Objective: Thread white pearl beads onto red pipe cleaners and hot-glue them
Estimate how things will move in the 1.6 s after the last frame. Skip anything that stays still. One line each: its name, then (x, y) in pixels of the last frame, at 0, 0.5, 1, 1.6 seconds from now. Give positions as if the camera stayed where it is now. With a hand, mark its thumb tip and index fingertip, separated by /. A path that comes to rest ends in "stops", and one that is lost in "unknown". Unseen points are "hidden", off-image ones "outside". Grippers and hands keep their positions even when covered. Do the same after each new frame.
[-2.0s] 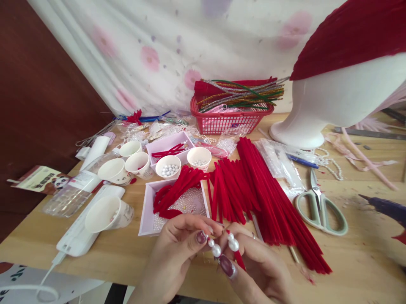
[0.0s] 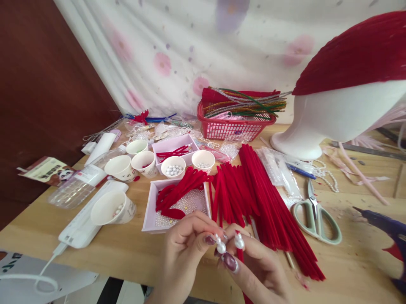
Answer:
red pipe cleaner with white pearls: (239, 253) (245, 251) (250, 253) (267, 271)
small white pearl bead: (217, 239) (222, 235) (226, 233) (240, 242)
left hand: (215, 231)/(221, 243) (210, 228)/(220, 239) (210, 228)/(222, 238) (211, 255)/(226, 276)

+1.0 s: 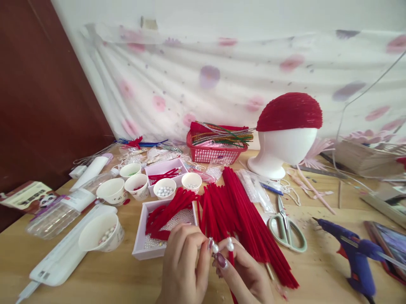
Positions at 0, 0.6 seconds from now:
red pipe cleaner with white pearls: (230, 257) (243, 271)
small white pearl bead: (211, 241) (222, 248)
left hand: (198, 239)/(208, 246) (199, 260)/(211, 277)

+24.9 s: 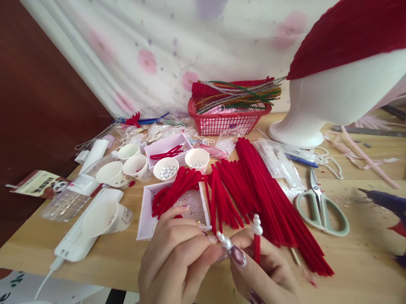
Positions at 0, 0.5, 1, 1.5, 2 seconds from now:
red pipe cleaner with white pearls: (256, 247) (263, 236) (270, 225) (169, 140) (163, 151)
small white pearl bead: (219, 236) (251, 205) (279, 177) hidden hidden
left hand: (214, 240)/(214, 245) (187, 236)/(195, 270) (197, 224)/(185, 237) (184, 234)/(191, 242) (210, 243)/(216, 249)

